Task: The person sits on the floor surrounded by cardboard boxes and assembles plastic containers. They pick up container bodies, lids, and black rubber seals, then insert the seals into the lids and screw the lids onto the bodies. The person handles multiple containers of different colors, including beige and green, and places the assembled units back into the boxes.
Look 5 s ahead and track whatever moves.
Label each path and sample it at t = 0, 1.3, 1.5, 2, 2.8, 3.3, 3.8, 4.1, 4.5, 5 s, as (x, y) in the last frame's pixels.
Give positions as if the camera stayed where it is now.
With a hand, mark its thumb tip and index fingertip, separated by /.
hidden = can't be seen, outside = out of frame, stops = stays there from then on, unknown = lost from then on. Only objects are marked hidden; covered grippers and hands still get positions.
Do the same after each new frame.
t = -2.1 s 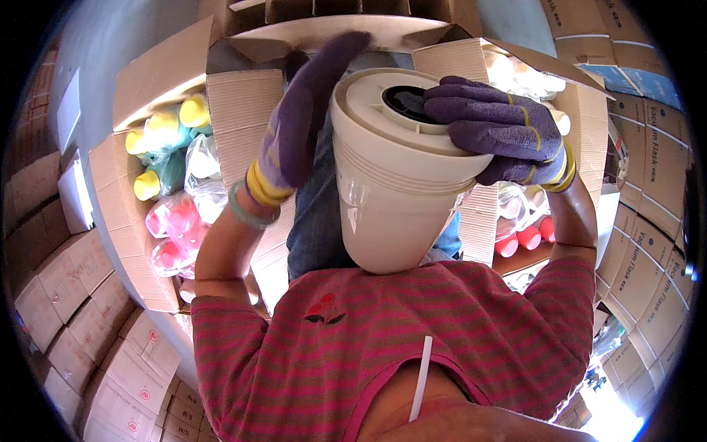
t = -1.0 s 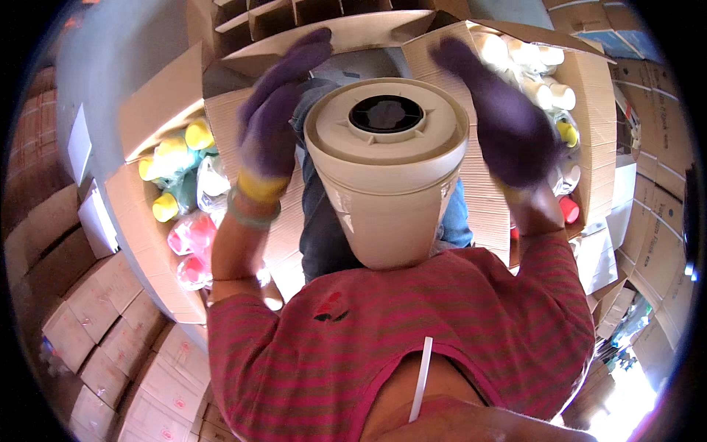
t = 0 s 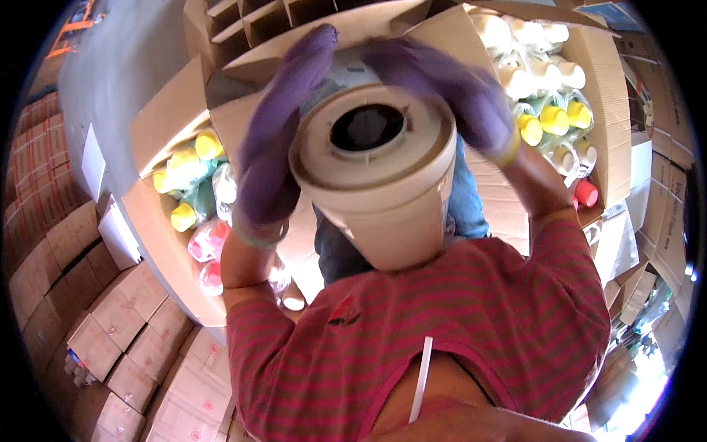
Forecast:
beige thermos flask: (379, 177) (392, 174) (367, 189) (393, 174) (368, 177) (369, 176) (375, 177) (368, 180) (374, 177) (412, 223)
left hand: (299, 110)/(335, 59) (316, 92)/(359, 52) (329, 112)/(349, 80) (348, 95)/(359, 42) (308, 123)/(328, 136) (311, 114)/(317, 127) (305, 120)/(336, 137) (316, 146)/(357, 129) (290, 158)/(317, 125) (394, 278)/(368, 234)
right hand: (433, 109)/(413, 92) (432, 93)/(400, 85) (445, 203)/(394, 171) (458, 100)/(412, 85) (403, 165)/(368, 115) (421, 169)/(369, 119) (434, 168)/(371, 109) (423, 175)/(372, 112) (501, 58)/(501, 53) (528, 126)/(526, 120)

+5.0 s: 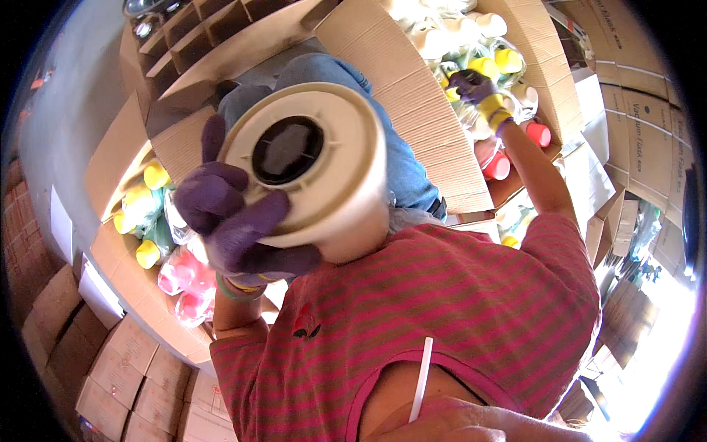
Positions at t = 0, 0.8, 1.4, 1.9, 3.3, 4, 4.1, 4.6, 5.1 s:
beige thermos flask: (315, 175) (400, 192) (396, 179) (392, 200) (398, 184) (392, 173) (395, 176) (328, 168) (323, 155)
clear plastic bag: (407, 218) (407, 218) (407, 218) (407, 218) (407, 218) (407, 218) (407, 218) (407, 218) (393, 213)
small metal tool: hidden hidden (391, 173) hidden (406, 150) (428, 88) (430, 83) (434, 69) hidden
left hand: (316, 239)/(271, 196) (385, 257)/(392, 241) (401, 242)/(406, 229) (391, 300)/(392, 268) (405, 273)/(400, 242) (405, 235)/(397, 209) (413, 202)/(409, 186) (295, 181)/(275, 157) (275, 154)/(255, 111)
right hand: (454, 80)/(452, 77) (479, 231)/(428, 196) (413, 197)/(429, 155) (441, 235)/(436, 206) (446, 198)/(454, 169) (391, 132)/(405, 116) (385, 126)/(402, 106) (430, 70)/(434, 58) (412, 202)/(401, 186)

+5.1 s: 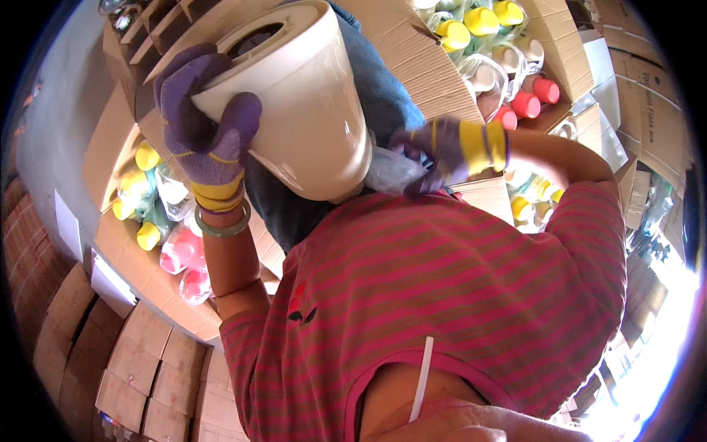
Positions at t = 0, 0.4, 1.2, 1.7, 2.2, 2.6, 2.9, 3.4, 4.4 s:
beige thermos flask: (298, 102) (295, 104) (281, 106) (325, 86) (142, 193) (156, 214) (187, 197) (193, 195) hidden
clear plastic bag: (392, 170) outside (223, 23) (312, 67) (120, 199) (159, 214) (190, 197) (196, 194) hidden
green thermos flask with yellow cap: (138, 188) (138, 188) (138, 188) (138, 188) (138, 188) (138, 188) (138, 188) (138, 188) (141, 159)
clear plastic bag: (140, 190) (140, 190) (140, 190) (140, 190) (140, 190) (140, 190) (140, 190) (140, 190) (159, 147)
left hand: (239, 101)/(216, 60) (232, 100)/(223, 67) (201, 123)/(190, 106) (332, 214)/(310, 188) (145, 271)/(126, 258) (129, 236)/(125, 233) (169, 202)/(171, 208) (164, 198)/(163, 195) (145, 208)/(118, 196)
right hand: (411, 156)/(399, 139) outside (346, 27)/(338, 19) (394, 137)/(372, 129) (138, 132)/(113, 130) (153, 188)/(157, 187) (157, 213)/(159, 213) (191, 226)/(185, 228) (158, 123)/(166, 81)

